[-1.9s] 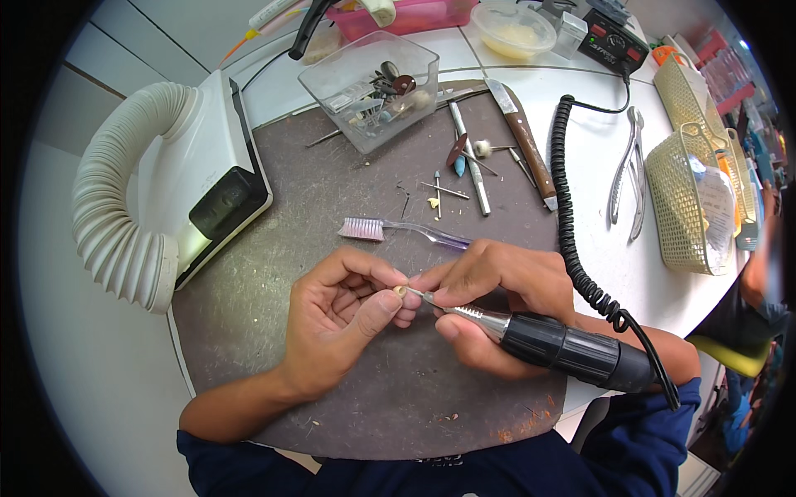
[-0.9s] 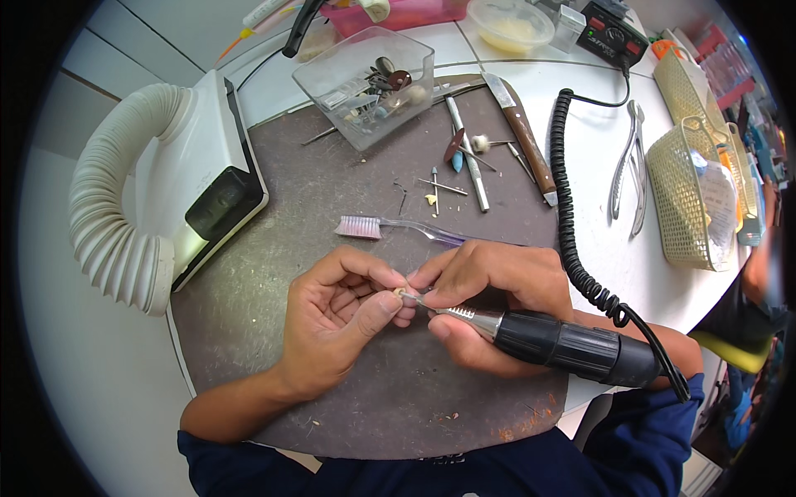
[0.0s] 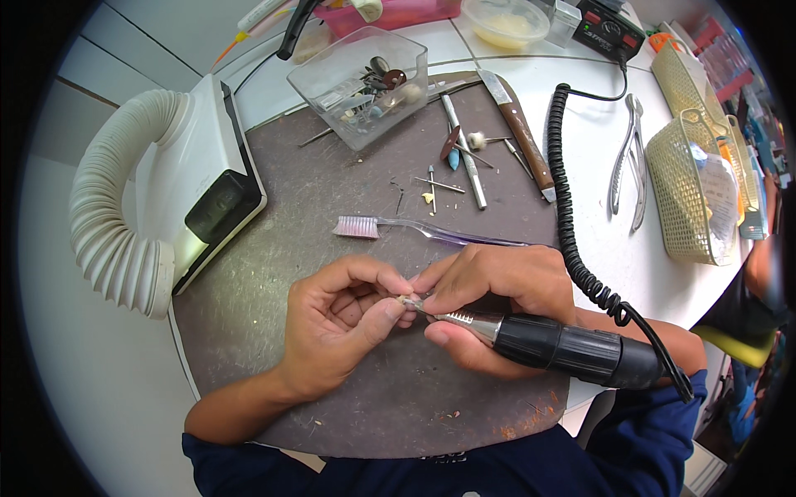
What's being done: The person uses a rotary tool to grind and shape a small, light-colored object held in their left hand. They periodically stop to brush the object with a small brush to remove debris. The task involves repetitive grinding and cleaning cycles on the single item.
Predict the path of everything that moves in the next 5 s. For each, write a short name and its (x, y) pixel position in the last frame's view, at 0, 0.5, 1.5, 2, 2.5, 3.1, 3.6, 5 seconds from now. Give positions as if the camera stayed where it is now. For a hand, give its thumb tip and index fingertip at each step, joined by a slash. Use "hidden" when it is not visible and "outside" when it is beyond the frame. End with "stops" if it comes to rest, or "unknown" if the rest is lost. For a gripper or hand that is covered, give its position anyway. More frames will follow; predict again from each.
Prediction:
black and silver rotary handpiece: (545, 343) (537, 356) (519, 370) (518, 369) (521, 368) (547, 313) (542, 311) (522, 312)
left hand: (397, 307)/(399, 283) (395, 304)/(391, 281) (408, 319)/(407, 295) (406, 318)/(405, 294) (405, 315)/(407, 294) (409, 325)/(408, 297) (409, 316)/(393, 276) (403, 312)/(404, 293)
right hand: (437, 329)/(440, 304) (441, 332)/(457, 299) (435, 339)/(442, 320) (435, 338)/(438, 317) (436, 342)/(443, 321) (453, 297)/(469, 253) (449, 295)/(449, 262) (435, 304)/(421, 274)

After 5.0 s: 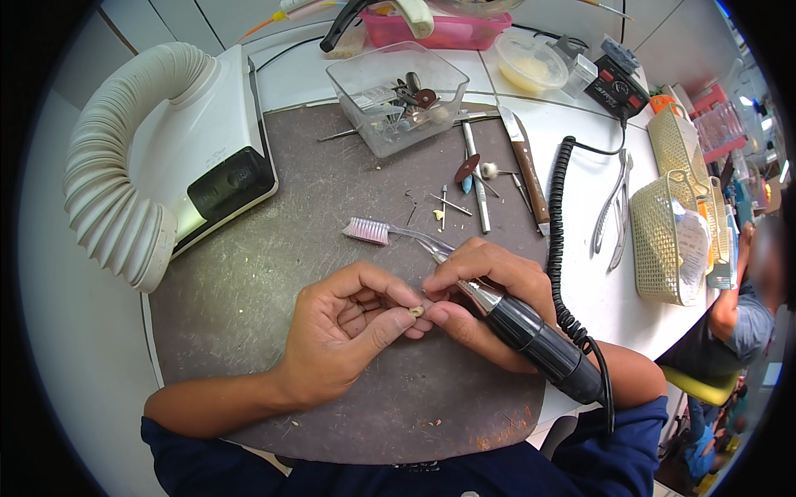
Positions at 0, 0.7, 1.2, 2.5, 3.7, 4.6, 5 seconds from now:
black and silver rotary handpiece: (520, 327) (519, 327) (519, 330) (543, 352) (528, 368) (522, 375) (520, 375)
left hand: (408, 318)/(411, 300) (408, 312)/(415, 297) (413, 325)/(401, 298) (410, 322)/(417, 299) (411, 324)/(420, 301) (417, 337)/(408, 301) (418, 337)/(409, 301)
right hand: (439, 314)/(432, 283) (438, 316)/(430, 282) (437, 320)/(431, 286) (469, 326)/(456, 290) (446, 351)/(463, 326) (440, 355)/(461, 331) (440, 353)/(460, 336)

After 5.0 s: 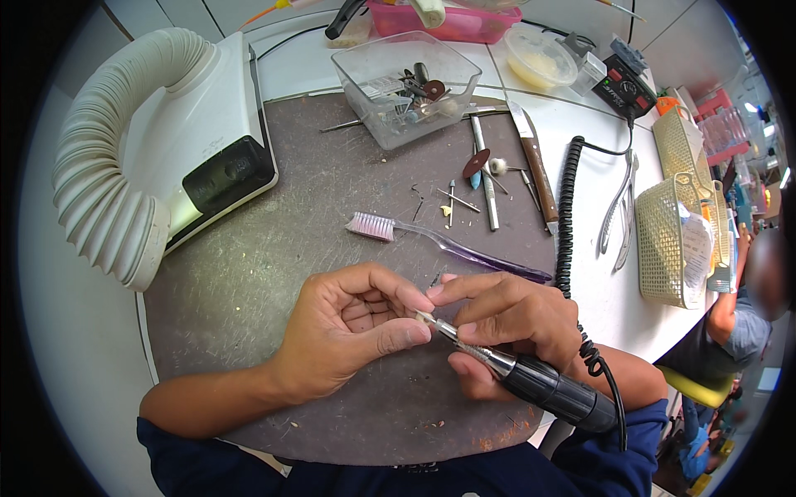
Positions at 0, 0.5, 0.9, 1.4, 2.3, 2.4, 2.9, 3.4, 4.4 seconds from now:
black and silver rotary handpiece: (531, 379) (532, 378) (540, 370) (533, 359) (520, 339) (520, 338) (561, 346) (553, 363) (537, 370)
small ivory dental crown: (423, 317) (423, 317) (424, 318) (416, 320) (420, 322) (419, 319) (412, 314) (402, 309) (404, 318)
left hand: (425, 339)/(416, 301) (425, 339)/(416, 301) (423, 334)/(414, 302) (400, 328)/(399, 310) (407, 333)/(411, 309) (404, 330)/(409, 306) (400, 319)/(406, 299) stops
right hand: (448, 356)/(470, 338) (449, 360)/(467, 337) (462, 346)/(481, 312) (436, 353)/(444, 306) (437, 336)/(443, 289) (437, 334)/(443, 286) (474, 321)/(471, 291) (470, 346)/(474, 321) (446, 349)/(457, 327)

